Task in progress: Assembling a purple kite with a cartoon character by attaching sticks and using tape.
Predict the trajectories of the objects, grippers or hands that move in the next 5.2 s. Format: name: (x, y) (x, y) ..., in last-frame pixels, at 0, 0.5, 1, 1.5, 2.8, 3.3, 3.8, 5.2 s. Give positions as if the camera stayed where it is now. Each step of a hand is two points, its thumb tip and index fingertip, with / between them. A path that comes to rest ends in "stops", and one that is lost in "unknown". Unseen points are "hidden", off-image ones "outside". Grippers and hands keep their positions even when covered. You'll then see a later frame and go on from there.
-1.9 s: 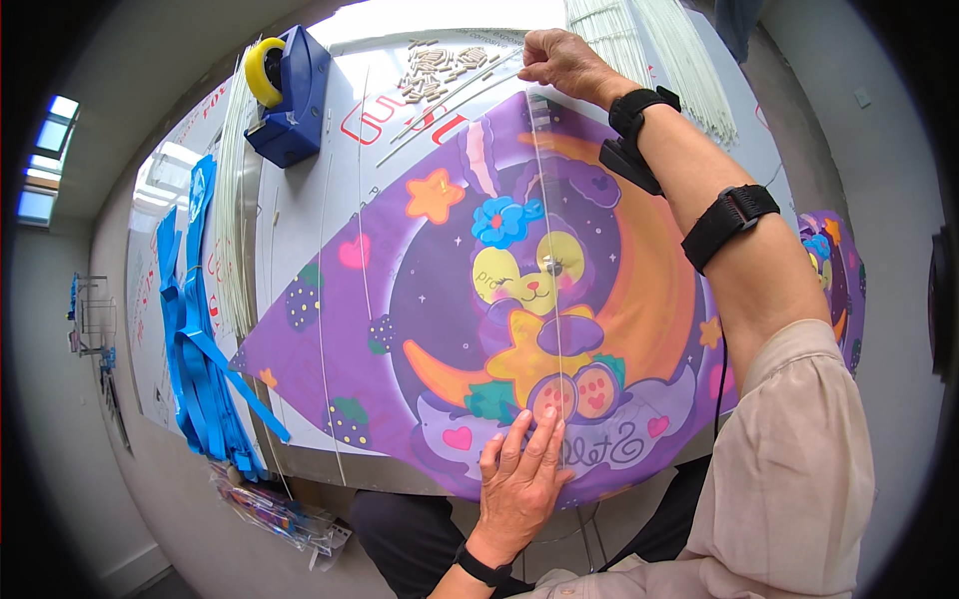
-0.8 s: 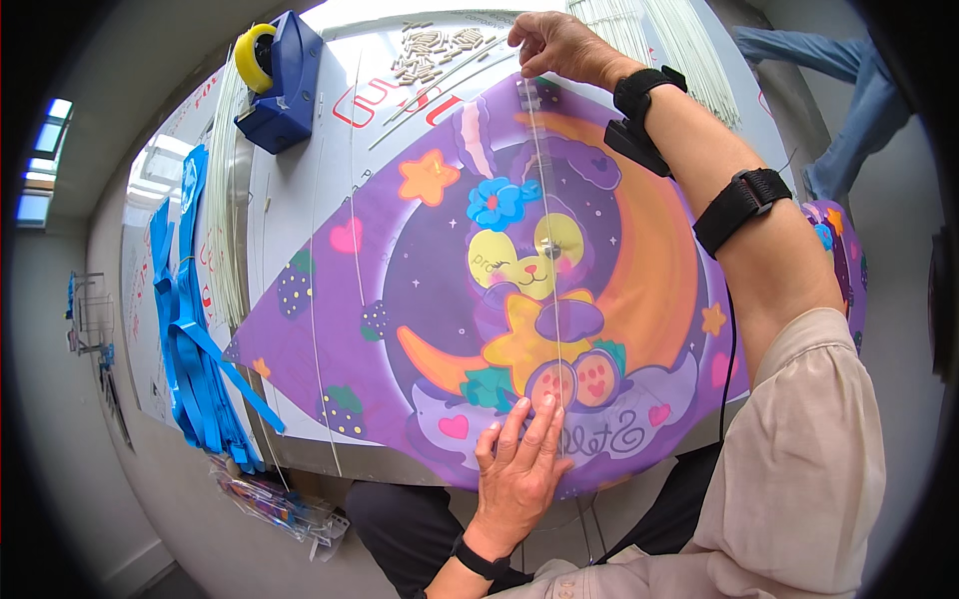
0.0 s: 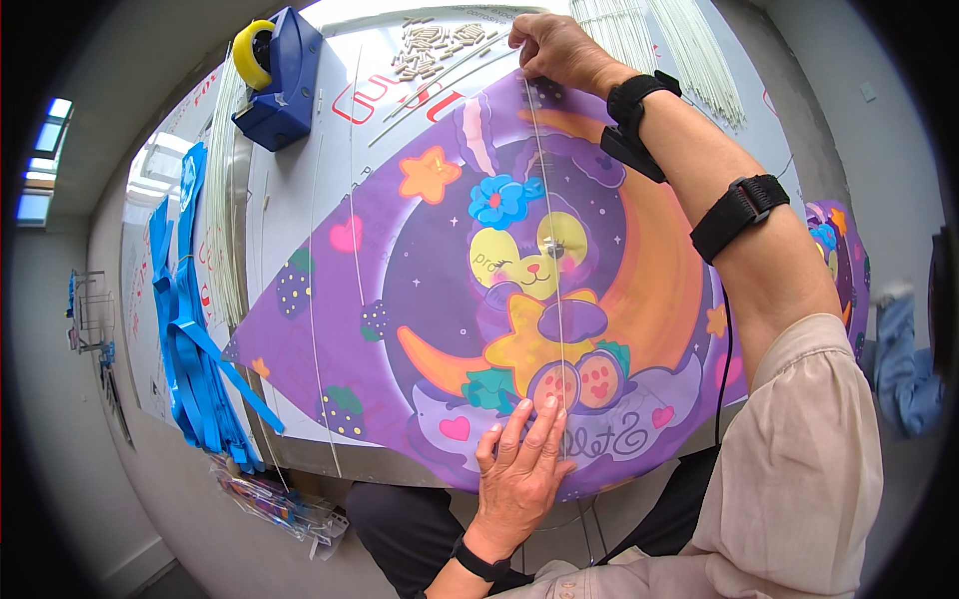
purple cartoon kite sail: (527, 288) (527, 288) (527, 288) (527, 288) (527, 288) (527, 288) (532, 286) (638, 491)
thin white kite spine stick: (557, 273) (557, 273) (557, 273) (557, 273) (557, 273) (557, 273) (533, 269) (571, 276)
left hand: (567, 469)/(559, 415) (565, 470)/(559, 414) (565, 471)/(559, 416) (565, 471)/(559, 415) (559, 448)/(561, 405) (520, 429)/(542, 395) (494, 105)/(485, 90) unknown
right hand: (524, 68)/(513, 46) (526, 67)/(516, 46) (526, 65)/(520, 49) (528, 43)/(520, 50) (525, 294)/(521, 215) (555, 505)/(558, 438) (568, 89)/(575, 82) unknown

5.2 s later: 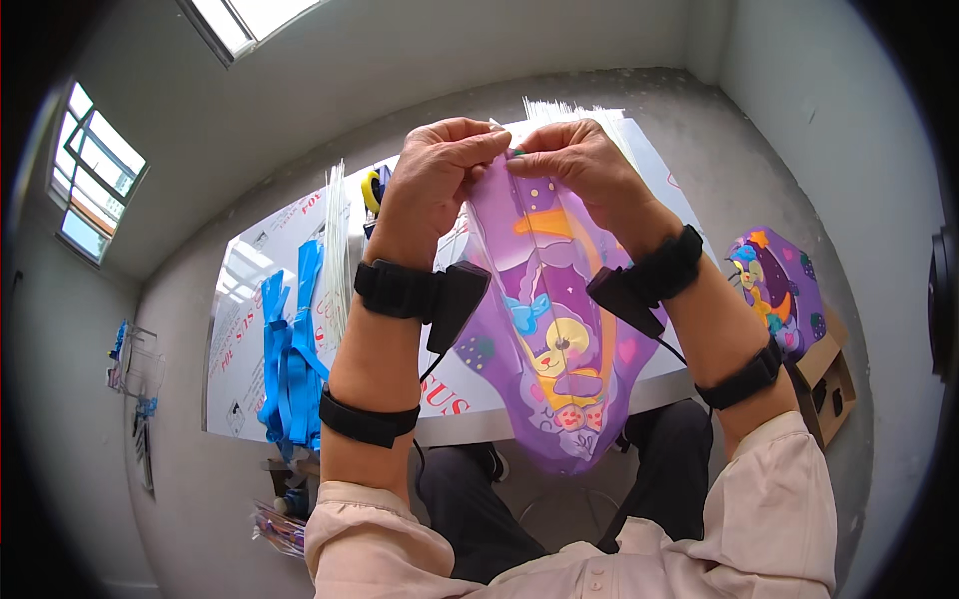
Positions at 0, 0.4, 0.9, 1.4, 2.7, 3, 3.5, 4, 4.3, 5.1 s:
purple cartoon kite sail: (551, 329) (591, 463) (585, 479) (579, 472) (528, 166) (552, 254) (558, 280) stops
thin white kite spine stick: (553, 314) (575, 368) (571, 375) (573, 381) hidden hidden hidden hidden hidden hidden
left hand: (495, 130)/(498, 133) (510, 203)/(530, 211) (473, 304)/(501, 273) (549, 341)/(559, 311) unknown
right hand: (509, 164)/(512, 160) (545, 320)/(535, 301) (569, 372)/(566, 357) (550, 378)/(557, 353) (763, 172)/(771, 150) (695, 296)/(697, 298) (647, 339)/(637, 334) (591, 390)/(582, 380) (589, 385)/(582, 379) (572, 389)/(584, 376)

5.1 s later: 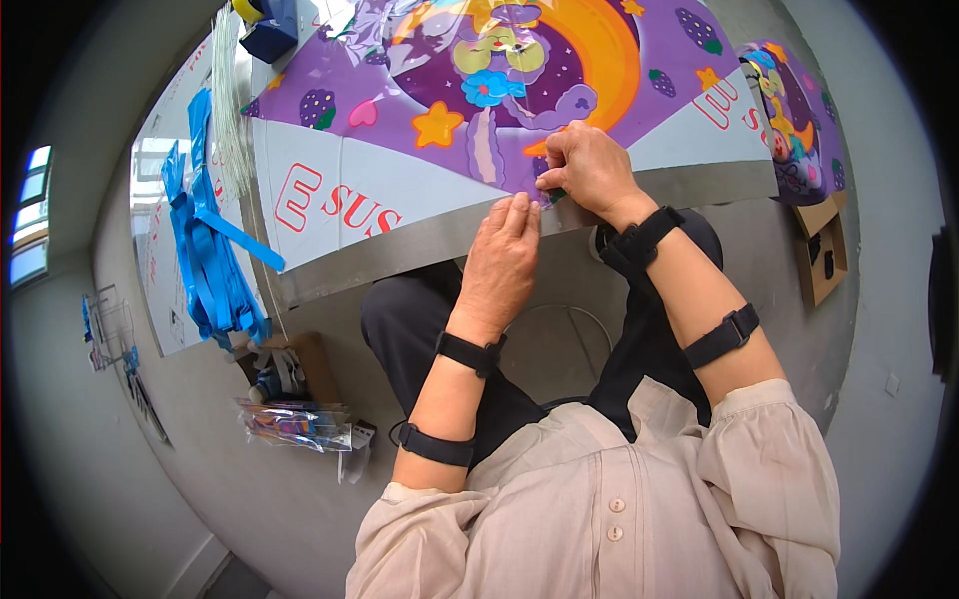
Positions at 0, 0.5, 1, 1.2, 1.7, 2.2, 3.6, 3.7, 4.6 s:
small piece of clear tape: hidden hidden hidden hidden (249, 39) hidden (545, 206) (543, 206) (540, 198)
left hand: (518, 247)/(532, 202) (377, 186)/(366, 165) (235, 53)/(237, 53) (256, 32)/(252, 36) (250, 44)/(245, 47) (268, 70)/(260, 68) (540, 198)/(541, 208) (539, 197)/(540, 206) (534, 206)/(533, 216)
right hand: (541, 184)/(557, 166) (547, 183)/(569, 162) (558, 208)/(567, 169) (563, 214)/(570, 173) (556, 209)/(561, 169) (562, 210)/(568, 169) (545, 177)/(557, 165) (542, 181)/(556, 166) (540, 184)/(550, 156)

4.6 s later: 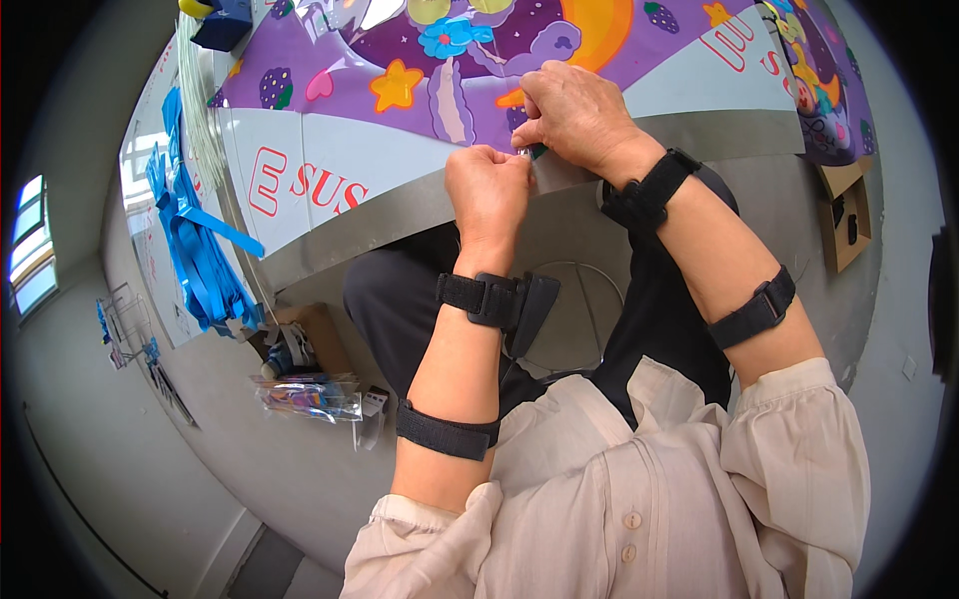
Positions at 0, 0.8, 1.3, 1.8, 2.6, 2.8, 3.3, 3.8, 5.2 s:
purple cartoon kite sail: (465, 27) (465, 27) (465, 27) (470, 4) outside outside outside hidden (499, 486)
small piece of clear tape: (524, 153) (520, 151) (523, 154) (525, 156) (513, 137) (516, 140) (510, 120) hidden hidden
left hand: (518, 162)/(518, 173) (508, 205)/(519, 153) (491, 202)/(520, 148) (479, 173)/(505, 133) (492, 156)/(491, 129) (513, 160)/(499, 130) (482, 145)/(450, 123) unknown
right hand: (524, 136)/(534, 104) (521, 129)/(541, 106) (559, 113)/(564, 108) (544, 121)/(551, 131) (529, 106)/(541, 107) (533, 106)/(544, 104) (544, 128)/(585, 144) unknown

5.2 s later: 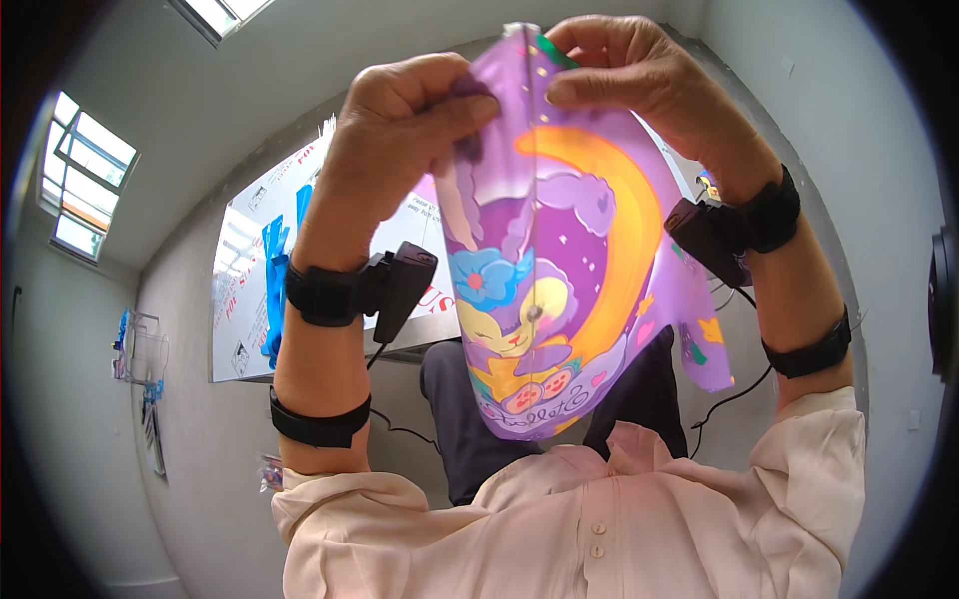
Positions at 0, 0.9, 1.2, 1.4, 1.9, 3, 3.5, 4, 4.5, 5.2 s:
purple cartoon kite sail: (547, 285) (437, 265) (445, 239) (459, 254) (431, 248) stops
thin white kite spine stick: (533, 292) (404, 257) (405, 252) (405, 248) (406, 240) stops
thin white stick: hidden hidden hidden hidden hidden (601, 120) (548, 182) (534, 217) (516, 180) (527, 201)
left hand: (486, 110)/(493, 104) (415, 156)/(405, 154) (436, 143)/(433, 136) (479, 172)/(468, 161) (517, 257)/(491, 205) (510, 219)/(494, 201) (446, 148)/(445, 147) (451, 151)/(446, 146) (487, 145)/(493, 145) (530, 286)/(526, 288)
right hand: (555, 101)/(544, 83) (631, 274)/(630, 273) (604, 295)/(608, 294) (593, 299)/(599, 300) (596, 278)/(603, 278) (623, 130)/(628, 133) (596, 236)/(602, 239) (567, 277)/(573, 280) (545, 274)/(552, 279) (537, 278)/(531, 280)

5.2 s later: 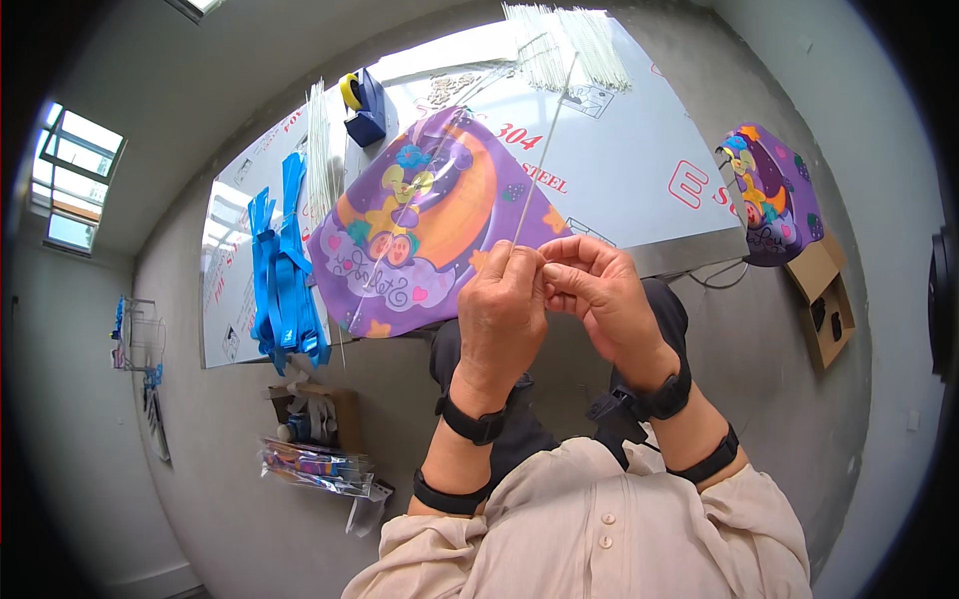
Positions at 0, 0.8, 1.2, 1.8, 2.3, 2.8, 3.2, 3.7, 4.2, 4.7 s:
thin white stick: (539, 165) (570, 181) (619, 186) (536, 289) (517, 302) (519, 308) (521, 308) (518, 309) (521, 319) (538, 320)
left hand: (542, 268)/(538, 271) (577, 321)/(556, 308) (484, 287)/(467, 224) (526, 329)/(545, 291) (502, 321)/(505, 306) (494, 330)/(502, 312) (503, 327)/(512, 308) (500, 329)/(506, 311) (499, 332)/(517, 315) (529, 323)/(529, 323)
right hand: (552, 259)/(544, 260) (568, 310)/(566, 292) (624, 220)/(608, 211) (642, 206)/(624, 203) (650, 208)/(635, 201) (644, 214)/(630, 199) (644, 213)/(631, 197) (642, 212)/(630, 198) (648, 214)/(635, 211) (645, 214)/(633, 214)

